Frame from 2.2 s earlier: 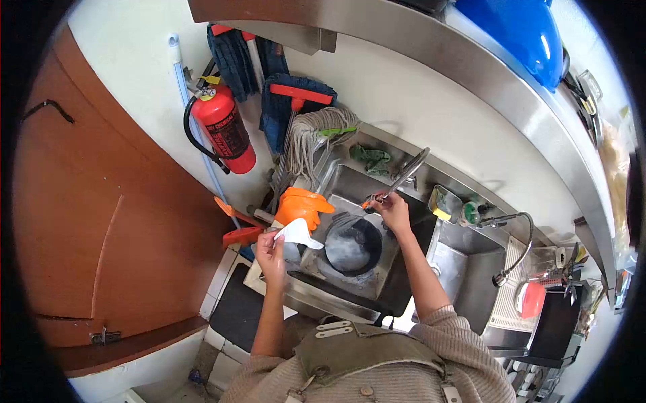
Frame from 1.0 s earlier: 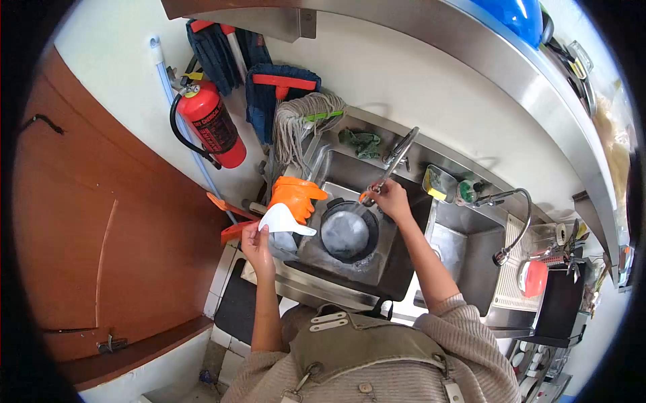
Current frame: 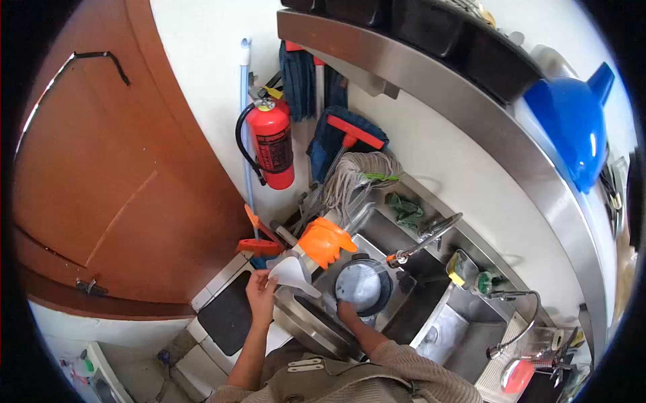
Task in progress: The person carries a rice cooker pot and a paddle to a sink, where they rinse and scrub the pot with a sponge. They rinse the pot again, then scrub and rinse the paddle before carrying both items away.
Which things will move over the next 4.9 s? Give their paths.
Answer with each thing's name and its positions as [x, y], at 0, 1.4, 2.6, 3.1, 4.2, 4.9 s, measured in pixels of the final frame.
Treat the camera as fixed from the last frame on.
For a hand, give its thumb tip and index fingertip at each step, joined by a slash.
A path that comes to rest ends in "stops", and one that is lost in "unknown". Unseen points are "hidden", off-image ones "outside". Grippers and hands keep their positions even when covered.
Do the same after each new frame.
black rice cooker pot: [363, 287] [383, 288] [376, 287] [371, 297] [384, 282] [391, 289]
white rice paddle: [293, 275] [298, 273] [298, 277] [297, 276] [290, 286] [304, 310]
left hand: [274, 273]/[270, 270] [277, 271]/[273, 268] [276, 274]/[272, 272] [275, 273]/[271, 271] [271, 268]/[271, 261] [312, 305]/[316, 286]
right hand: [334, 303]/[337, 300] [405, 293]/[399, 282] [407, 295]/[394, 295] [356, 311]/[365, 307] [368, 309]/[369, 303] [375, 310]/[380, 305]

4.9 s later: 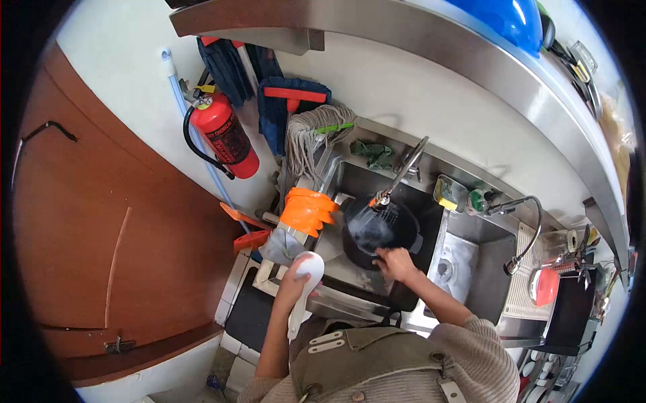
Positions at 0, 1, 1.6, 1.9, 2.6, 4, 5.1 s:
black rice cooker pot: [382, 233] [368, 234] [370, 232] [368, 234] [369, 238] [408, 272] [385, 263]
left hand: [311, 274]/[309, 254] [351, 257]/[356, 254] [349, 256]/[355, 254] [352, 256]/[355, 254] [355, 260]/[366, 265] [372, 237]/[363, 256] [344, 233]/[354, 242]
right hand: [376, 259]/[379, 253] [360, 237]/[363, 222] [360, 250]/[352, 239] [368, 254]/[369, 253] [376, 258]/[387, 256] [410, 218]/[419, 233] [433, 227]/[420, 235]

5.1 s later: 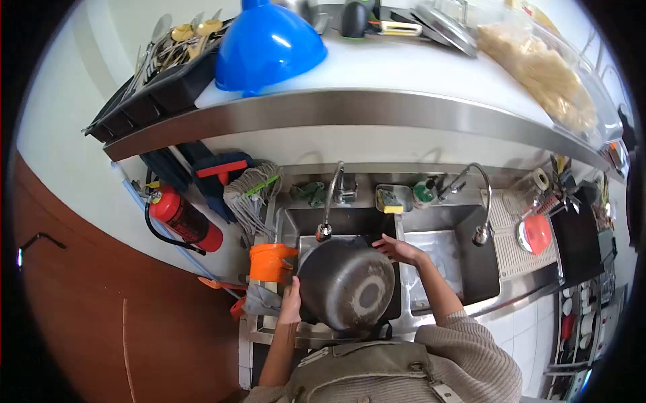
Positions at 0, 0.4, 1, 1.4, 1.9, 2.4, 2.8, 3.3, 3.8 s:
black rice cooker pot: [346, 284] [366, 256] [386, 252] [423, 267] [452, 277] [512, 294] [527, 299] [578, 335] [591, 342]
white rice paddle: hidden hidden hidden hidden hidden [519, 247] [576, 267] [610, 281] hidden
left hand: [295, 271]/[310, 276] [297, 243]/[312, 243] [315, 228]/[324, 222] [375, 238]/[375, 239] [439, 262]/[422, 272] [529, 274]/[501, 266] [539, 269]/[513, 271] [587, 341]/[594, 323] unknown
right hand: [382, 236]/[375, 247] [401, 219]/[383, 223] [434, 219]/[422, 218] [467, 247]/[458, 243] [477, 314]/[475, 310] [534, 280]/[522, 270] [551, 281]/[535, 275] [558, 374]/[558, 354] [577, 364]/[570, 361]

